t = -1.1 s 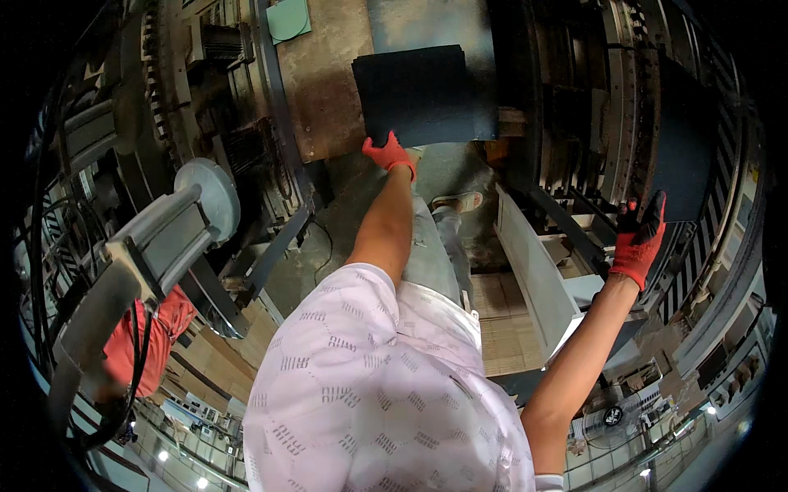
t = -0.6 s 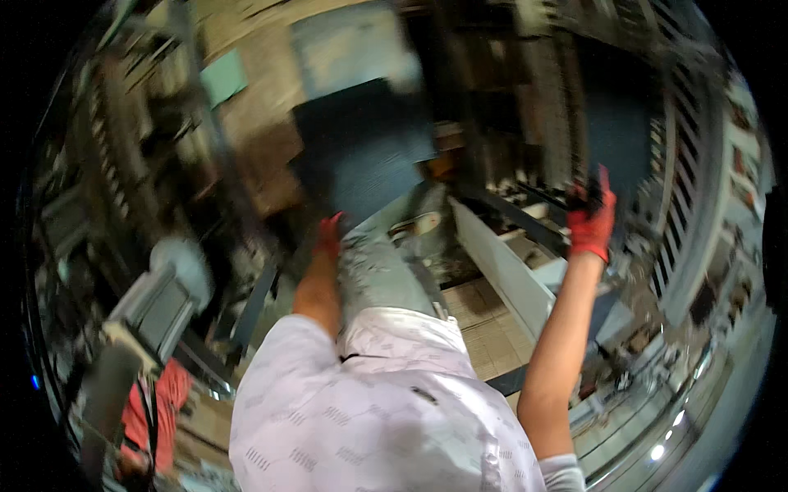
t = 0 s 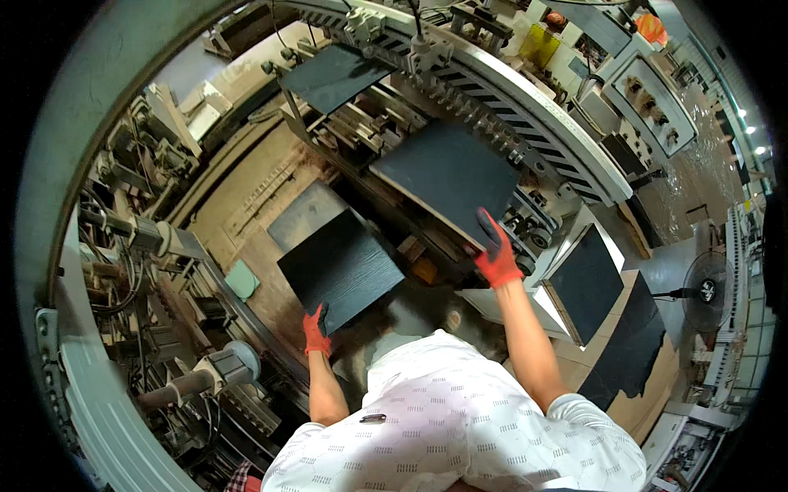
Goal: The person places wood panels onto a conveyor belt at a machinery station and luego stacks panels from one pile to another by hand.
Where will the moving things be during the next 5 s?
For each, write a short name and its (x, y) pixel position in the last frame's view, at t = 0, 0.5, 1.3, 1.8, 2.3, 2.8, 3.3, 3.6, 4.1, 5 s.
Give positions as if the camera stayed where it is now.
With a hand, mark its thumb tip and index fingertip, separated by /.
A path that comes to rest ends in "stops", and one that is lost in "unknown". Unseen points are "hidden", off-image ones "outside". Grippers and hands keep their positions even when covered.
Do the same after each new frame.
black wood panel: (446, 178) (544, 272) (595, 305) (604, 299) (591, 275) stops
black wood panel: (341, 268) (430, 169) (432, 144) (427, 144) (424, 146) (434, 147) (448, 144) (454, 139) (456, 149) (539, 244)
black wood panel: (339, 279) (339, 279) (339, 279) (339, 279) (339, 279) (339, 279) (339, 279) (353, 281) (362, 292) (407, 187)
left hand: (320, 303)/(319, 300) (415, 201)/(408, 201) (421, 173)/(414, 171) (409, 167)/(406, 172) (412, 168)/(410, 174) (420, 190)/(422, 185) (350, 325)/(343, 333) (347, 318)/(344, 330) (362, 329)/(360, 331) (394, 227)/(389, 221)
right hand: (483, 224)/(478, 211) (560, 340)/(562, 322) (575, 378)/(580, 372) (578, 371)/(589, 356) (587, 328)/(600, 327) (546, 265)/(546, 249) (493, 191)/(486, 192) (495, 198)/(496, 188) (494, 200)/(490, 195) (557, 310)/(557, 291)

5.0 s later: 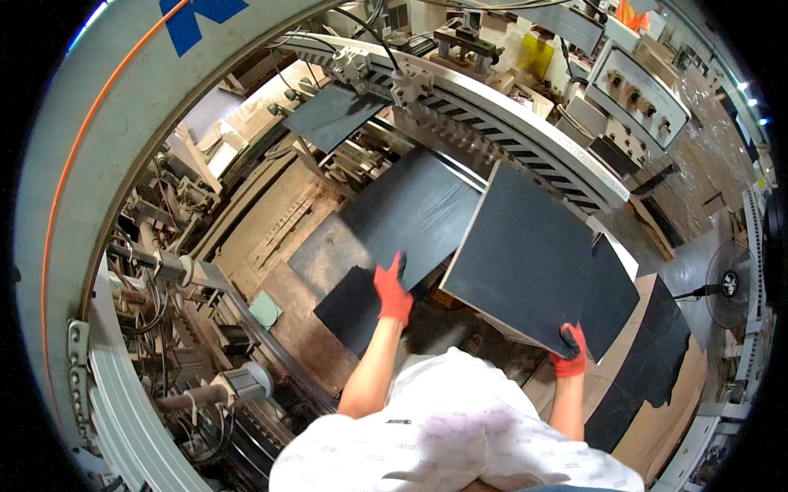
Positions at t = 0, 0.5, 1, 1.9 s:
black wood panel: (539, 261) (600, 331) (601, 303) (600, 287)
black wood panel: (410, 215) (429, 173) (421, 169) (421, 174)
left hand: (396, 255)/(392, 250) (420, 197)/(414, 195) (413, 195)/(407, 202) (414, 196)/(413, 203)
right hand: (562, 325)/(563, 306) (594, 403)/(601, 388) (603, 353)/(608, 345) (593, 316)/(600, 305)

